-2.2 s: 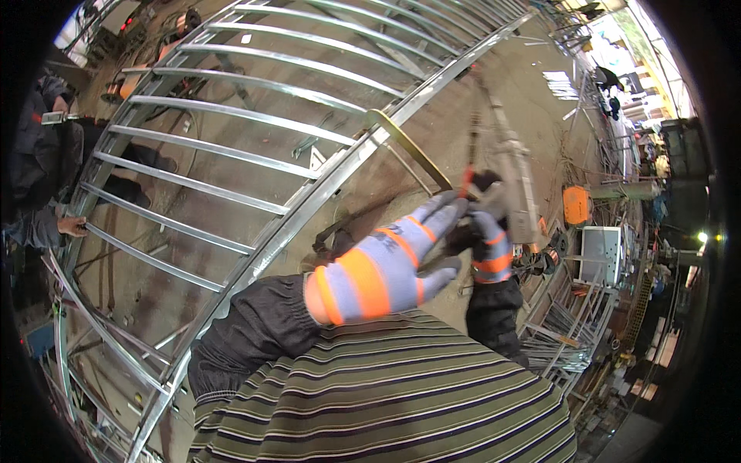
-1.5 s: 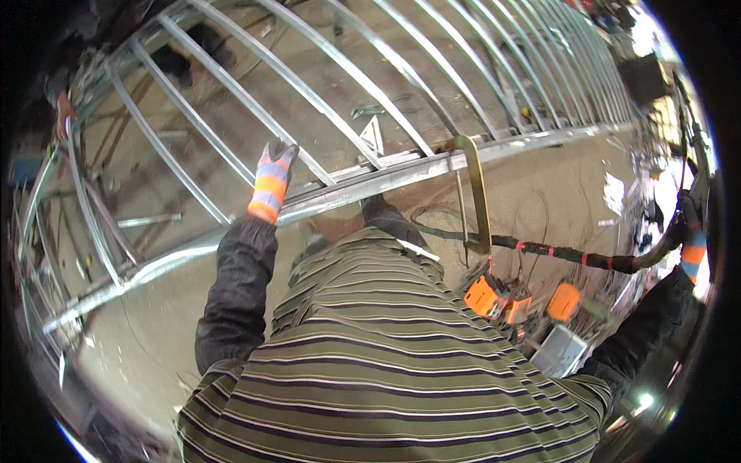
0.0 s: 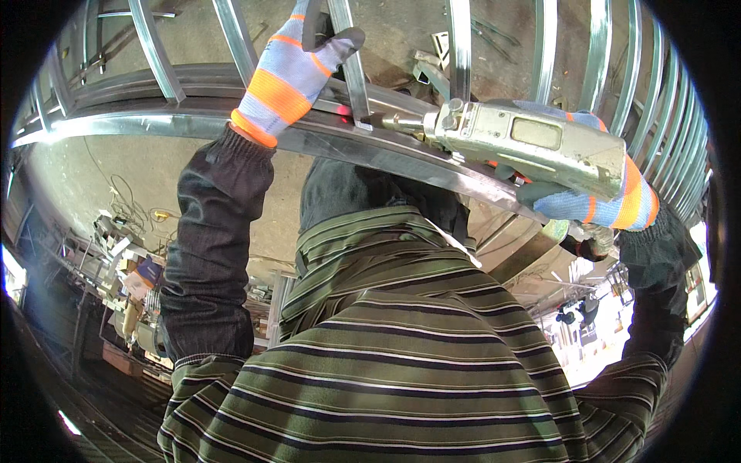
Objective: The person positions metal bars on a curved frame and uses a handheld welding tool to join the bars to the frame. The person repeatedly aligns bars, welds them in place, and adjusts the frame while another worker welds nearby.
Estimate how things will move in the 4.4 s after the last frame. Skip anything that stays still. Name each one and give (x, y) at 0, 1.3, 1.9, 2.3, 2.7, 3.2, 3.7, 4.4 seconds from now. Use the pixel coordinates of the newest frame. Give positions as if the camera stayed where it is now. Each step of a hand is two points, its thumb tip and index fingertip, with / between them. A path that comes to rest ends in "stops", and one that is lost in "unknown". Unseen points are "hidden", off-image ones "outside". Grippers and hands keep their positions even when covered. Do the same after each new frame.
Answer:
handheld welding gun: (527, 141) (527, 140) (516, 147) (516, 146) (516, 149) (521, 153) (528, 157) (619, 139)
square metal bar: (347, 46) (348, 49) (349, 46) (348, 32) (344, 25) (342, 23) (342, 19) outside
left hand: (359, 42)/outside (367, 37)/outside (359, 41)/outside (359, 39)/(324, 28) (356, 42)/(319, 34) (353, 41)/(322, 24) (353, 45)/(316, 33) (233, 29)/outside
right hand: (539, 212)/(506, 133) (535, 232)/(505, 137) (530, 234)/(494, 143) (526, 223)/(491, 138) (525, 214)/(498, 134) (530, 214)/(503, 142) (537, 220)/(510, 144) (623, 172)/(599, 119)

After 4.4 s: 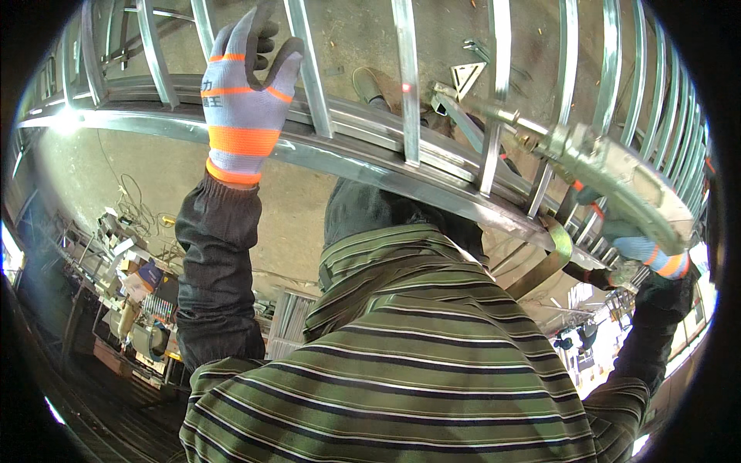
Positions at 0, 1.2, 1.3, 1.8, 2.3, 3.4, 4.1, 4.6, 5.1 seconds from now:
handheld welding gun: (614, 179) (476, 118) (473, 117) (459, 121) (454, 126) (470, 138) (507, 170) (677, 301) (357, 133)
square metal bar: (307, 64) (304, 60) (302, 61) (299, 59) (295, 48) (302, 49) (284, 26) (269, 7) (269, 7)
square metal bar: (204, 29) (204, 29) (204, 29) (204, 29) (204, 29) (204, 29) outside outside outside
left hand: (304, 57)/(275, 12) (327, 73)/(300, 26) (325, 73)/(300, 20) (325, 73)/(293, 24) (331, 74)/(311, 46) (320, 84)/(292, 56) (231, 78)/(212, 51) (241, 43)/(217, 17) (259, 59)/(242, 31)
right hand: (615, 207)/(599, 162) (498, 190)/(462, 110) (497, 190)/(460, 113) (486, 202)/(441, 109) (474, 202)/(436, 126) (492, 203)/(473, 126) (515, 232)/(506, 132) (634, 329)/(706, 264) (406, 296)/(340, 59)

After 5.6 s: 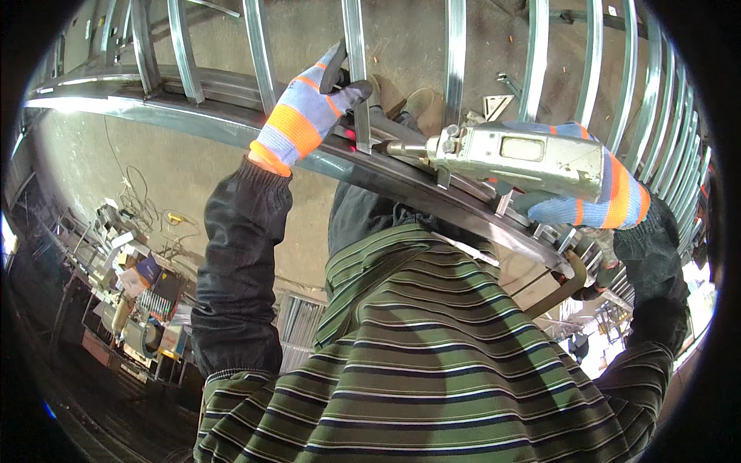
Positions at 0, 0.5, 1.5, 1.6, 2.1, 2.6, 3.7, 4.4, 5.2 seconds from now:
handheld welding gun: (518, 154) (508, 153) (501, 154) (495, 154) (494, 159) (497, 160) (506, 168) (565, 165) (625, 340)
square metal bar: (357, 60) (358, 73) (360, 71) (358, 70) (356, 54) (357, 55) (354, 49) (334, 8) (334, 8)
square metal bar: (259, 56) (259, 56) (259, 56) (259, 56) (259, 56) (259, 56) (259, 56) (256, 32) outside
left hand: (365, 89)/(351, 47) (361, 90)/(352, 49) (368, 87)/(353, 48) (368, 86)/(352, 47) (366, 84)/(341, 43) (363, 88)/(335, 46) (370, 90)/(339, 53) (278, 62)/(269, 38) (261, 63)/(260, 37)
right hand: (536, 219)/(506, 137) (523, 215)/(493, 137) (513, 221)/(487, 134) (513, 225)/(481, 138) (506, 216)/(484, 136) (511, 218)/(488, 144) (522, 226)/(501, 150) (548, 250)/(531, 126) (598, 358)/(636, 308)

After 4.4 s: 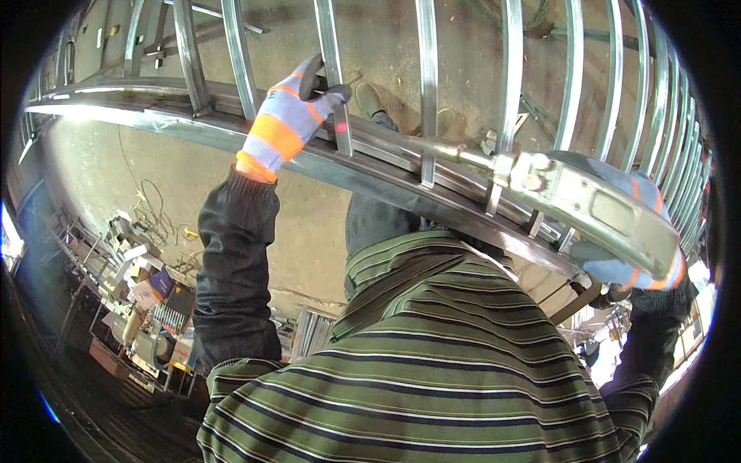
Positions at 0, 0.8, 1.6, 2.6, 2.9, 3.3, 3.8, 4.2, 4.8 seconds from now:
handheld welding gun: (596, 208) (636, 337) (556, 380) (494, 141) (482, 140) (478, 144) (480, 153) (483, 153) (491, 158)
square metal bar: (332, 64) outside outside (336, 77) (337, 76) (339, 75) (336, 68) stops
left hand: (341, 93)/(326, 66) (315, 89)/(311, 62) (344, 76)/(330, 49) (344, 99)/(325, 59) (344, 99)/(324, 56) (345, 98)/(327, 56) (349, 96)/(327, 54) (341, 98)/(318, 58) (341, 98)/(321, 57)
right hand: (583, 271)/(573, 177) (615, 354)/(644, 310) (516, 393)/(551, 347) (512, 202)/(478, 132) (504, 211)/(462, 131) (492, 206)/(455, 129) (493, 211)/(458, 136) (496, 217)/(465, 138) (506, 220)/(479, 141)

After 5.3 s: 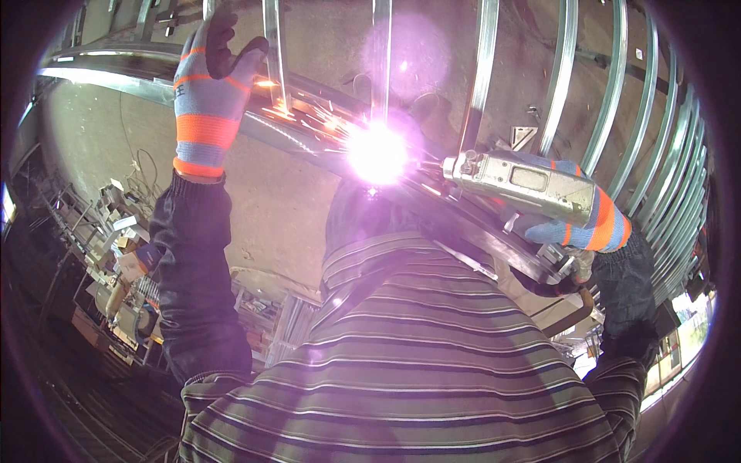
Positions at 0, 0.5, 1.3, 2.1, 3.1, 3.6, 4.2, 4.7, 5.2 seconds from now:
handheld welding gun: (521, 183) (589, 188) (478, 130) (440, 121) (439, 128) (440, 133) (440, 134) (497, 256) (422, 382)
square metal bar: (274, 49) (284, 33) (296, 54) (302, 51) (305, 16) (305, 21) (295, 12) hidden hidden
left hand: (255, 49)/(241, 5) (291, 67)/(280, 28) (308, 75)/(297, 30) (304, 74)/(297, 27) (306, 81)/(294, 31) (301, 77)/(297, 30) (205, 60)/(185, 31) (203, 45)/(191, 21) (240, 1)/outside
right hand: (533, 244)/(518, 160) (562, 220)/(552, 172) (494, 167)/(464, 124) (449, 202)/(407, 112) (447, 196)/(432, 118) (450, 197)/(435, 126) (455, 200)/(443, 123) (483, 293)/(532, 213) (404, 381)/(444, 382)

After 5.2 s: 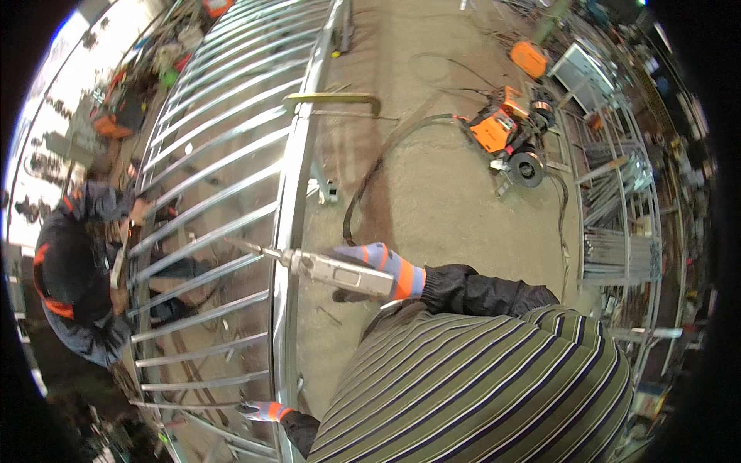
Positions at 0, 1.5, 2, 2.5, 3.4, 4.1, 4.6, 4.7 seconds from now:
handheld welding gun: (344, 274) (537, 123) (522, 110) (529, 145) (522, 147) (526, 151) (535, 176) (537, 181)
orange wire feeder machine: (496, 133) (496, 133) (496, 133) (496, 133) (490, 132) (492, 153) (508, 189) (510, 196)
left hand: (246, 403)/(235, 410) (556, 124)/(553, 90) (534, 171)/(523, 151) (522, 202)/(514, 203) (506, 193)/(497, 191) (519, 207)/(508, 205) (529, 244)/(522, 241) (533, 251)/(525, 248)
right hand: (344, 297)/(319, 265) (554, 153)/(554, 146) (532, 137)/(533, 140) (522, 156)/(523, 158) (499, 155)/(499, 152) (510, 175)/(508, 169) (530, 212)/(528, 205) (535, 218)/(532, 211)

